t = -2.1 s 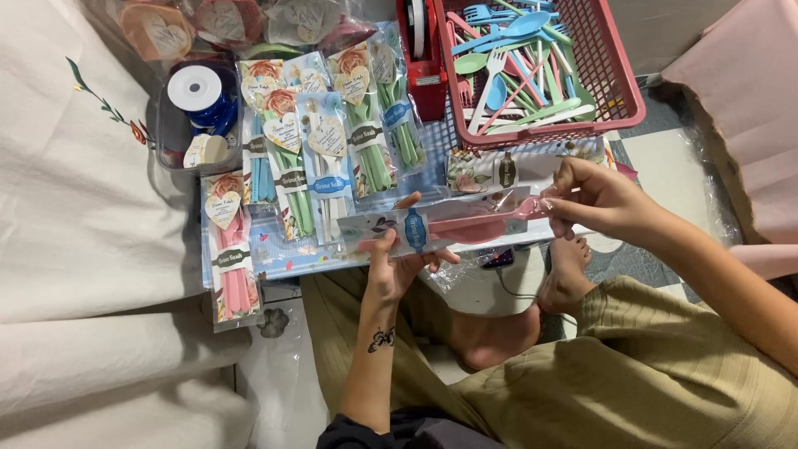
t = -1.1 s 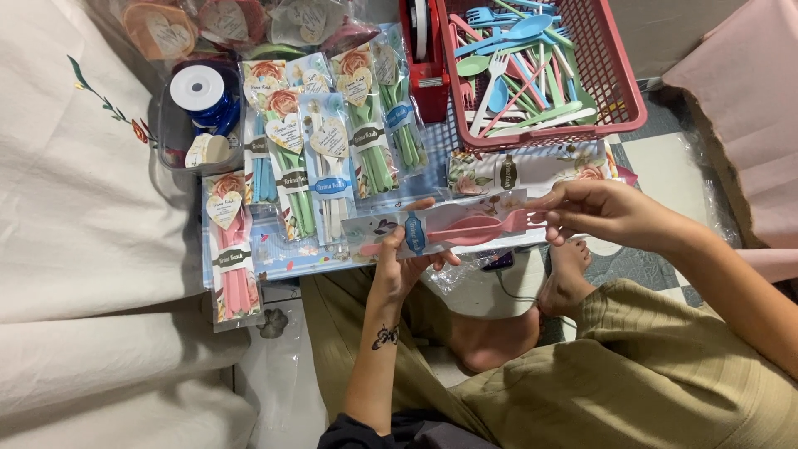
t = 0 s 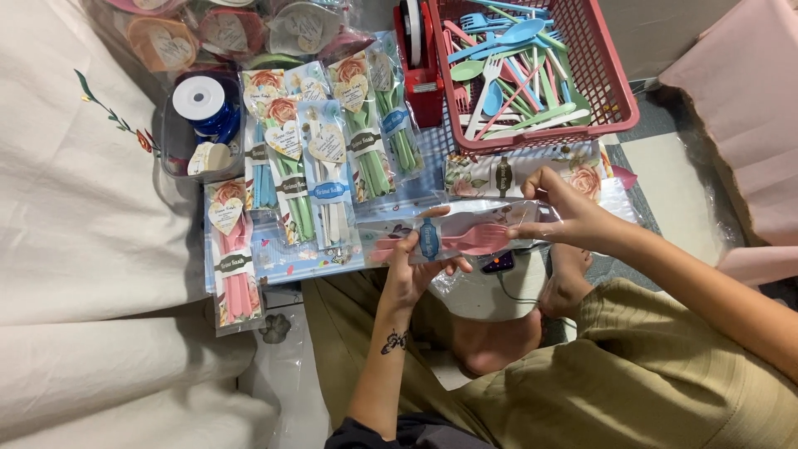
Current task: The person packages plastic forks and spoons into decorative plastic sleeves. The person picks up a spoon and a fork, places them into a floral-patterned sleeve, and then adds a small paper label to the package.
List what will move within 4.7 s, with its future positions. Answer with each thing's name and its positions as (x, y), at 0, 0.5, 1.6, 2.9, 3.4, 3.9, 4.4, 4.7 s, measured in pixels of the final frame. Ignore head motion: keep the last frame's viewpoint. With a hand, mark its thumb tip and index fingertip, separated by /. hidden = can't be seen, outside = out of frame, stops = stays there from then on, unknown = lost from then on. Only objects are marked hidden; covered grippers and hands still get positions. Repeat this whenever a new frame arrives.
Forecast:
floral plastic sleeve with blue band and pink spoon: (449, 234) (454, 237) (412, 244) (421, 253) (416, 256) (417, 256) (427, 258) (419, 253)
pink plastic fork: (451, 239) (445, 246) (398, 249) (407, 259) (400, 263) (402, 263) (412, 264) (403, 260)
pink plastic chopsticks: (507, 104) (507, 104) (507, 104) (498, 104) (495, 96) (527, 66) (543, 60) (559, 39)
left hand: (410, 235)/(442, 213) (412, 238)/(448, 216) (366, 242)/(399, 219) (372, 250)/(406, 222) (366, 255)/(398, 228) (369, 254)/(401, 226) (379, 255)/(411, 227) (373, 250)/(407, 228)
right hand: (515, 235)/(529, 198) (508, 237)/(506, 197) (537, 101)/(523, 85) (499, 97)/(518, 115) (484, 99)/(500, 116) (516, 67)/(515, 75) (536, 101)/(548, 124) (553, 78)/(536, 101)

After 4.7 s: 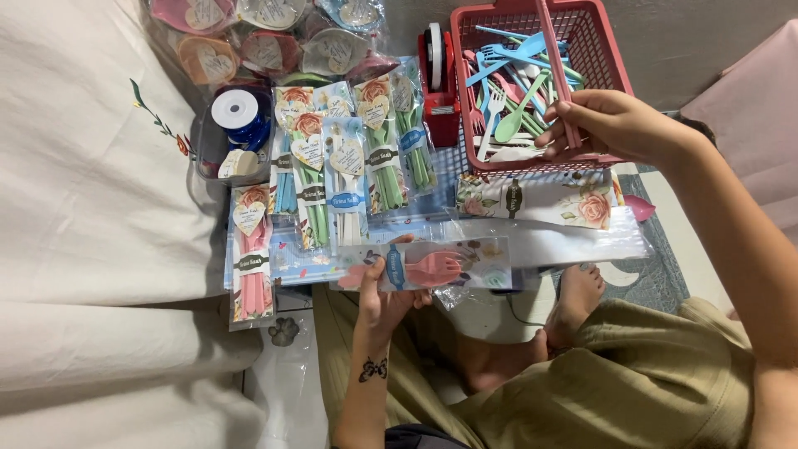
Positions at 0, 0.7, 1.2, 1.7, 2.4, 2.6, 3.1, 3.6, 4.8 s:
floral plastic sleeve with blue band and pink spoon: (424, 264) (374, 235) (417, 256) (444, 262) (437, 246) (438, 246) (451, 251) (452, 254) (364, 331)
pink plastic fork: (409, 269) (359, 243) (408, 260) (436, 267) (427, 253) (430, 254) (445, 258) (446, 264) (362, 348)
pink plastic chopsticks: (559, 72) (540, 245) (511, 253) (502, 260) (494, 238) (483, 238) (458, 243) (442, 249) (361, 332)
left hand: (380, 258)/(415, 240) (329, 234)/(356, 210) (382, 244)/(420, 232) (414, 253)/(454, 241) (402, 242)/(437, 224) (409, 242)/(442, 225) (423, 251)/(461, 250) (422, 261)/(457, 253) (353, 376)/(360, 359)
right hand: (561, 107)/(545, 127) (571, 274)/(559, 295) (559, 271)/(546, 288) (548, 267)/(556, 286) (566, 241)/(554, 233) (557, 239)/(550, 231) (527, 247)/(535, 219) (510, 242)/(507, 230) (251, 151)/(250, 154)

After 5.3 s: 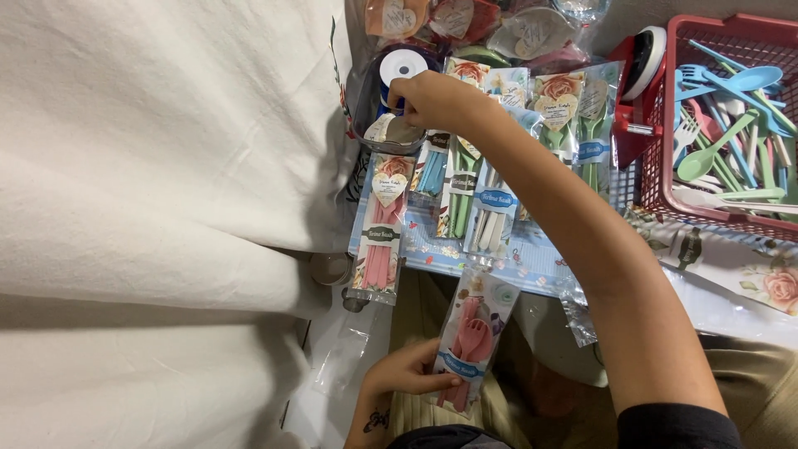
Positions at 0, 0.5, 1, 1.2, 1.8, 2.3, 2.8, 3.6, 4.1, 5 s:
floral plastic sleeve with blue band and pink spoon: (474, 339) (494, 329) (581, 337) (593, 331) (642, 343) (630, 329) (621, 335) (631, 337) (622, 339) (626, 387)
pink plastic fork: (468, 355) (489, 338) (574, 347) (580, 343) (609, 343) (597, 332) (582, 335) (601, 341) (587, 341) hidden
pink plastic chopsticks: (464, 337) (484, 321) (572, 330) (582, 328) (589, 323) (595, 319) (577, 321) (598, 325) (585, 326) hidden
heart-shaped paper label: (399, 128) (570, 183) (709, 256) (708, 296) (708, 331) (698, 317) (698, 326) (676, 329) (667, 344) (598, 378)
left hand: (456, 381)/(462, 366) (484, 368)/(491, 347) (564, 377)/(570, 340) (567, 371)/(569, 342) (588, 365)/(602, 348) (586, 355)/(591, 337) (579, 362)/(572, 336) (600, 357)/(598, 342) (584, 363)/(577, 340) (616, 393)/(622, 359)
right hand: (412, 118)/(397, 106) (595, 190)/(585, 182) (743, 268)/(730, 245) (740, 296)/(724, 287) (741, 332)/(740, 340) (740, 301)/(708, 304) (737, 318)/(704, 317) (710, 330)/(694, 314) (704, 345)/(688, 334) (696, 388)/(675, 370)

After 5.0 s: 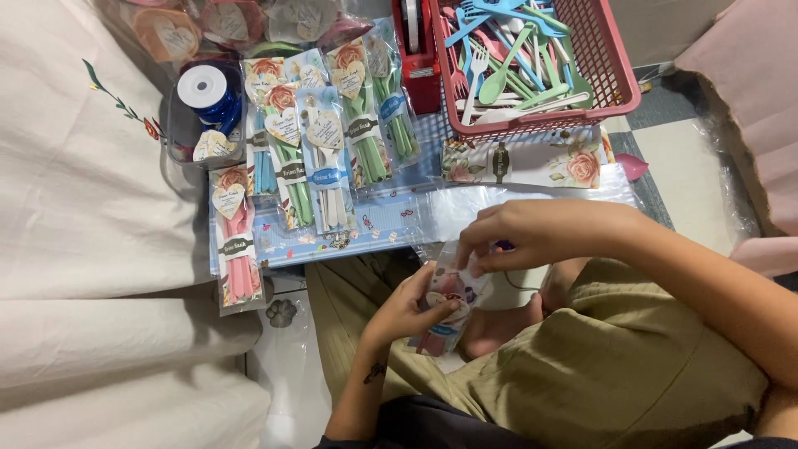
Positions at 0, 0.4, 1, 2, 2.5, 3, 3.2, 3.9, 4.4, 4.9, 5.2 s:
floral plastic sleeve with blue band and pink spoon: (449, 299) (410, 249) (413, 269) (423, 278) (418, 267) (408, 270) stops
left hand: (459, 308)/(457, 276) (413, 262)/(409, 230) (413, 299)/(417, 292) (445, 328)/(466, 324) (432, 314)/(440, 310) (408, 320)/(417, 316) (406, 325)/(411, 313) (407, 331)/(407, 318) stops
right hand: (476, 278)/(467, 269) (455, 261)/(450, 223) (444, 276)/(462, 262) (479, 306)/(479, 303) (471, 295)/(476, 296) (461, 159)/(456, 149) (439, 106)/(430, 76) (418, 72)/(411, 46) (425, 55)/(412, 45) (429, 37)/(433, 41) (420, 45)/(420, 45)

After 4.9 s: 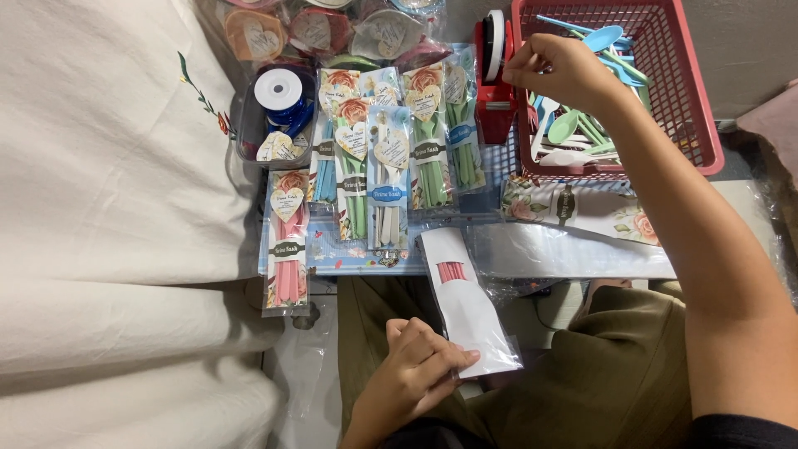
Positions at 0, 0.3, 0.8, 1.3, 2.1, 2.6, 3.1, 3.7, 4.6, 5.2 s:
right hand: (514, 74)/(517, 78) (506, 81)/(503, 80) (505, 90)/(503, 66) (500, 95)/(499, 74) (512, 115)/(495, 107) (513, 118)/(496, 122) (507, 132)/(493, 123) (507, 135)/(495, 120) (512, 141)/(497, 122) (509, 141)/(514, 140)

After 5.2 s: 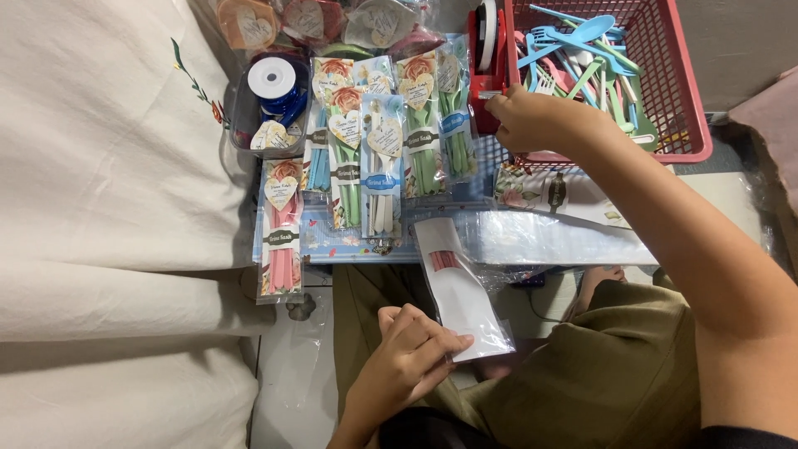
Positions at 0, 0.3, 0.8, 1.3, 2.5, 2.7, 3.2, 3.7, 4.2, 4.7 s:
floral plastic sleeve with blue band and pink spoon: (459, 289) (458, 291) (457, 289) (457, 288) (452, 286) (451, 286) (444, 274) stops
piece of clear tape: hidden hidden hidden hidden (493, 176) (493, 180) (466, 289) (449, 300) stops
left hand: (457, 355)/(467, 340) (457, 357)/(466, 344) (455, 351)/(463, 340) (456, 352)/(463, 339) (450, 354)/(458, 337) (448, 354)/(457, 338) (440, 336)/(442, 319) (445, 331)/(442, 327) (441, 329)/(453, 310) (446, 332)/(453, 316)
right hand: (503, 129)/(508, 128) (514, 112)/(527, 108) (501, 131)/(495, 106) (506, 133)/(489, 103) (503, 174)/(496, 170) (504, 180)/(499, 180) (479, 282)/(463, 288) (454, 287)/(447, 301) (460, 287)/(446, 294) (453, 294)/(446, 287)

